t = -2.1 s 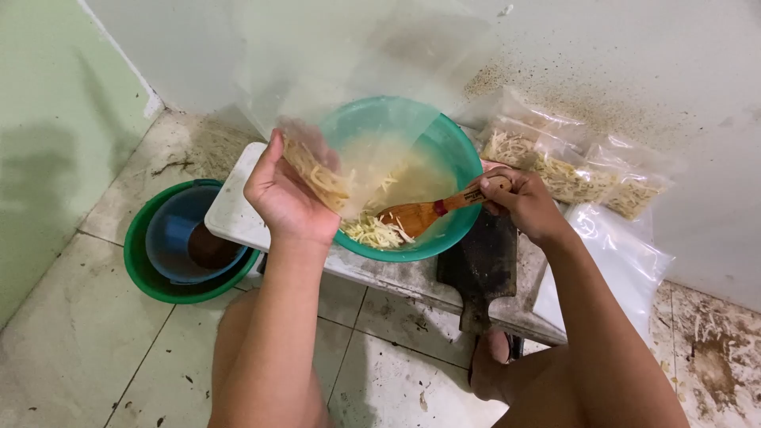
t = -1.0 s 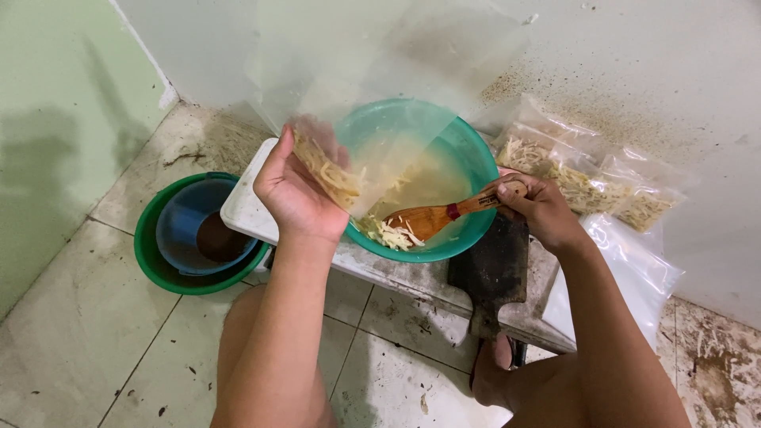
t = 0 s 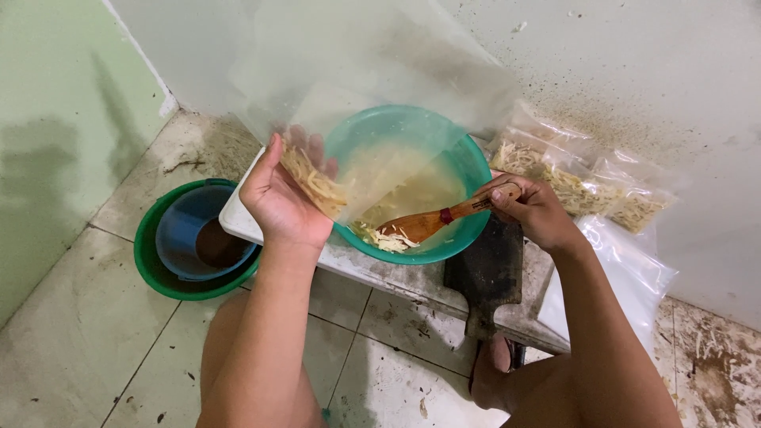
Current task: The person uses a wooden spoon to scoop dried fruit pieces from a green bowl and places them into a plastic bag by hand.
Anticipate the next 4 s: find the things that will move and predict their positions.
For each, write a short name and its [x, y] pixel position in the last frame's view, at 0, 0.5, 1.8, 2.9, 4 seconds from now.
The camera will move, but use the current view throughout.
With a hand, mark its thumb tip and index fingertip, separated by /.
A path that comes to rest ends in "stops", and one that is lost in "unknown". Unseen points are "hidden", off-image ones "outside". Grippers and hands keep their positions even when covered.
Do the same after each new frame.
wooden spoon: [442, 216] [442, 221] [561, 136] [568, 138] [521, 149]
clear plastic bag with food strips: [351, 119] [357, 120] [335, 151] [354, 150] [355, 155]
spoonful of pale dried fruit strips: [388, 239] [389, 242] [483, 135] [479, 136] [434, 154]
left hand: [270, 141]/[282, 126] [285, 138]/[296, 128] [267, 184]/[263, 166] [284, 181]/[279, 165] [297, 182]/[291, 163]
right hand: [495, 188]/[478, 197] [495, 191]/[479, 198] [659, 124]/[634, 132] [677, 124]/[652, 135] [622, 124]/[598, 134]

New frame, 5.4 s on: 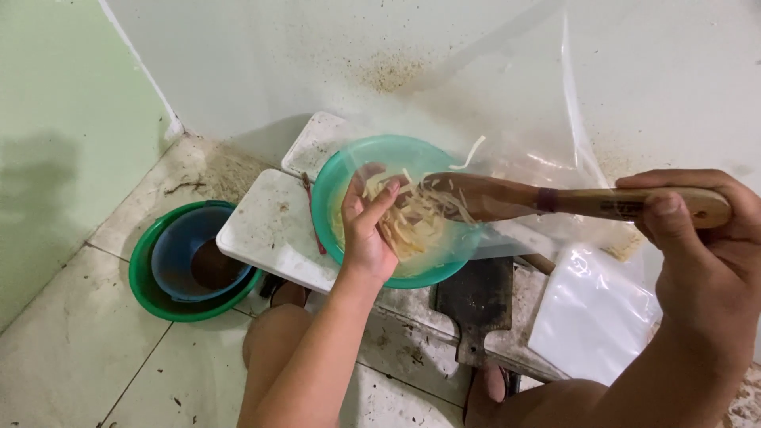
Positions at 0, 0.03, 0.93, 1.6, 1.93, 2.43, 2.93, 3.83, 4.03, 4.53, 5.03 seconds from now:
wooden spoon: [547, 200] [551, 200] [530, 211] [523, 204] [581, 204] [524, 211] [568, 195] [610, 183] [630, 186] [526, 203] [620, 164]
clear plastic bag with food strips: [470, 166] [471, 166] [472, 172] [484, 176] [471, 169] [477, 174] [471, 169] [454, 161] [450, 159] [463, 170] [448, 157]
spoonful of pale dried fruit strips: [426, 204] [427, 205] [409, 219] [406, 222] [397, 221] [403, 221] [401, 221] [384, 217] stops
left hand: [391, 190]/[378, 168] [391, 191]/[378, 169] [394, 194]/[381, 170] [406, 197]/[393, 170] [388, 193]/[379, 164] [399, 193]/[388, 166] [395, 193]/[385, 165] [375, 186]/[364, 159] [373, 186]/[360, 159] [382, 188]/[372, 160] [374, 185]/[361, 155]
right hand: [660, 192]/[643, 182] [668, 191]/[648, 183] [619, 194]/[605, 187] [625, 173]/[602, 177] [719, 178]/[675, 191] [621, 170]/[602, 176] [694, 164]/[663, 176] outside/[723, 175] outside/[743, 179] [626, 172]/[604, 177] outside/[748, 172]

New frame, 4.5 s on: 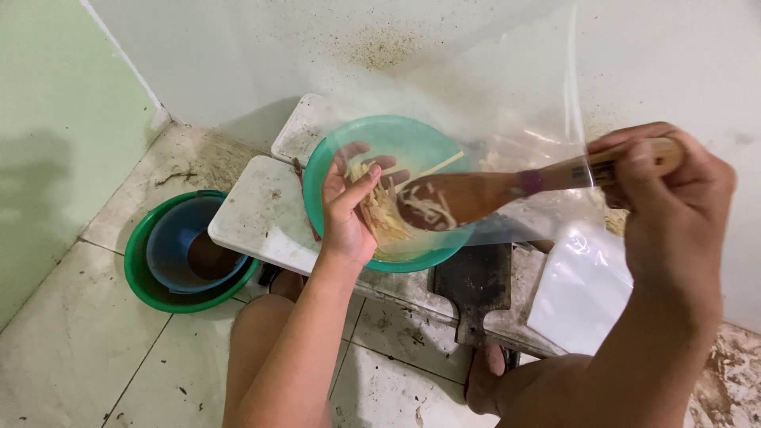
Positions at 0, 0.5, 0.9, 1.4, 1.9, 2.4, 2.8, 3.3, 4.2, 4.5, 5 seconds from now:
wooden spoon: [523, 184] [621, 140] [567, 158] [562, 165] [516, 159] [467, 146] [519, 146] [514, 156] [460, 185] [460, 179] [451, 189]
clear plastic bag with food strips: [458, 152] [441, 140] [455, 144] [459, 141] [464, 144] [417, 137] [361, 128] [349, 142] [359, 155] [344, 148] [367, 144]
spoonful of pale dried fruit strips: [380, 208] [381, 203] [385, 207] [387, 203] [381, 196] [356, 185] [295, 166] [277, 159] [292, 168] [281, 167] [299, 168]
left hand: [374, 175]/[363, 146] [365, 173]/[351, 141] [374, 178]/[358, 146] [375, 174]/[362, 145] [390, 173]/[374, 142] [343, 156]/[332, 145] [304, 144]/[280, 134] [308, 145]/[273, 132] [336, 161]/[287, 148] [327, 150]/[273, 146] [344, 155]/[294, 148]
right hand: [628, 147]/[604, 154] outside/[757, 142] [682, 132]/[655, 138] [676, 130]/[648, 135] [612, 133]/[590, 137] [549, 117]/[528, 120] [603, 125]/[583, 130] [581, 136]/[562, 142] [480, 190]/[492, 178] [477, 173]/[479, 172] [473, 188]/[476, 184]

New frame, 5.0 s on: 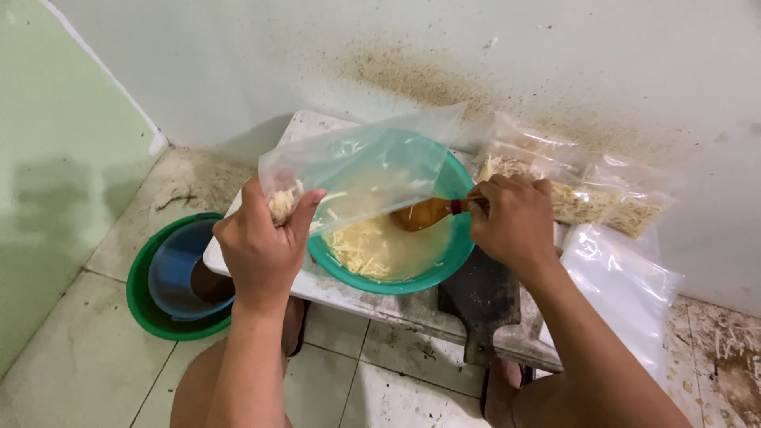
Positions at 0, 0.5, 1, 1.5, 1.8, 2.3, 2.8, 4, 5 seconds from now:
wooden spoon: [449, 207] [460, 202] [466, 222] [476, 190] [479, 194] [472, 175] [422, 201] [462, 245] [486, 210]
clear plastic bag with food strips: [354, 172] [306, 124] [326, 119] [328, 130] [199, 186] [245, 128] [287, 151] [322, 156] [299, 158]
spoonful of pale dried fruit strips: [283, 203] [278, 190] [332, 177] [341, 208] [266, 282] [281, 243] [290, 241] [336, 259] [301, 256]
left hand: [330, 187]/[277, 182] [244, 140]/[220, 141] [284, 138]/[313, 143] [305, 166]/[332, 185] [221, 231]/[259, 231] [226, 186]/[268, 198] [225, 179]/[260, 173] [278, 195]/[291, 189] [243, 199]/[260, 194]
right hand: [472, 205]/[476, 199] [480, 203]/[489, 199] [488, 224]/[497, 217] [507, 200]/[506, 195] [504, 195]/[509, 199] [490, 182]/[495, 180] [436, 197]/[443, 203] [484, 255]/[494, 251] [518, 208]/[516, 200]

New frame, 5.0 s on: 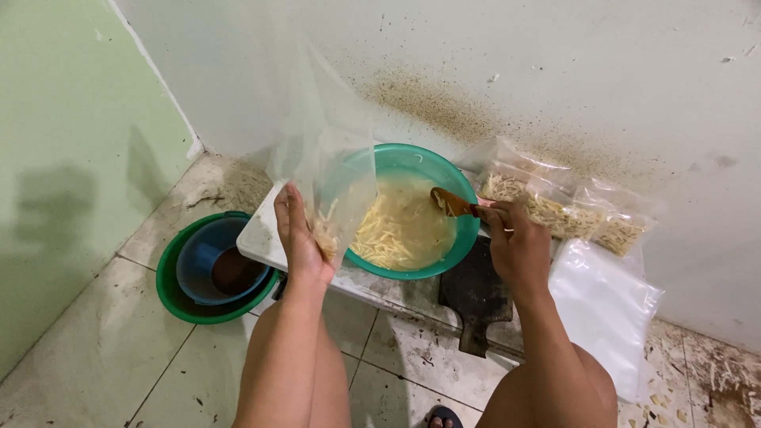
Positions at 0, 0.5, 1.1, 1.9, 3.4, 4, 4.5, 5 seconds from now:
wooden spoon: [470, 209] [446, 233] [440, 235] [471, 229] [447, 243] [428, 246] [442, 235] [418, 250]
clear plastic bag with food strips: [327, 160] [333, 155] [339, 149] [367, 158] [363, 136] [352, 134] [362, 132] [365, 141]
spoonful of pale dried fruit strips: [323, 235] [328, 235] [349, 234] [364, 240] [322, 198] [314, 196] [321, 194] [323, 193]
left hand: [286, 187]/[295, 187] [290, 183]/[300, 186] [306, 190]/[326, 177] [327, 189]/[341, 185] [313, 143]/[310, 150] [301, 142]/[303, 150] [308, 140]/[303, 146] [309, 140]/[306, 146]
right hand: [494, 208]/[494, 203] [476, 223]/[466, 228] [484, 213]/[469, 230] [522, 213]/[504, 230] [499, 220]/[479, 233] [471, 222]/[461, 248] [492, 221]/[475, 227] [457, 234]/[447, 244]

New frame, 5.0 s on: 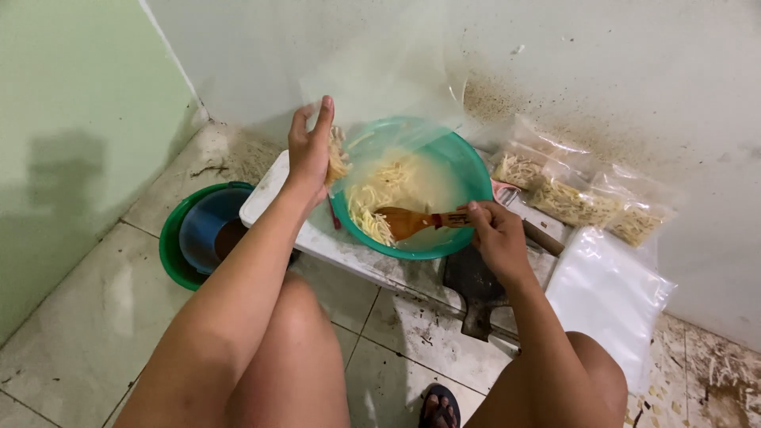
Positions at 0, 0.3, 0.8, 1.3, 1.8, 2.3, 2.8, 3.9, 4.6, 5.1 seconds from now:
wooden spoon: [432, 220] [445, 215] [467, 195] [453, 210] [452, 212] [462, 205] [462, 209] [444, 213] [452, 204] [433, 215]
clear plastic bag with food strips: [383, 101] [384, 99] [382, 98] [384, 96] [385, 99] [386, 99] [385, 105] [339, 178] [336, 177] [345, 177]
spoonful of pale dried fruit strips: [337, 156] [335, 152] [335, 151] [336, 150] [335, 152] [336, 151] [334, 160] [332, 236] [325, 229] [330, 228]
left hand: [324, 96]/[319, 105] [321, 93]/[318, 102] [322, 90]/[319, 99] [325, 92]/[321, 100] [326, 91]/[322, 100] [327, 93]/[321, 101] [330, 98]/[332, 109] [301, 193]/[315, 190] [297, 186]/[308, 187] [301, 186]/[309, 189]
right hand: [474, 204]/[462, 215] [492, 196]/[477, 209] [513, 182]/[500, 191] [493, 191]/[479, 198] [500, 186]/[481, 199] [514, 180]/[493, 191] [508, 184]/[489, 193] [490, 192]/[472, 201] [506, 185]/[483, 194] [479, 199]/[464, 200]

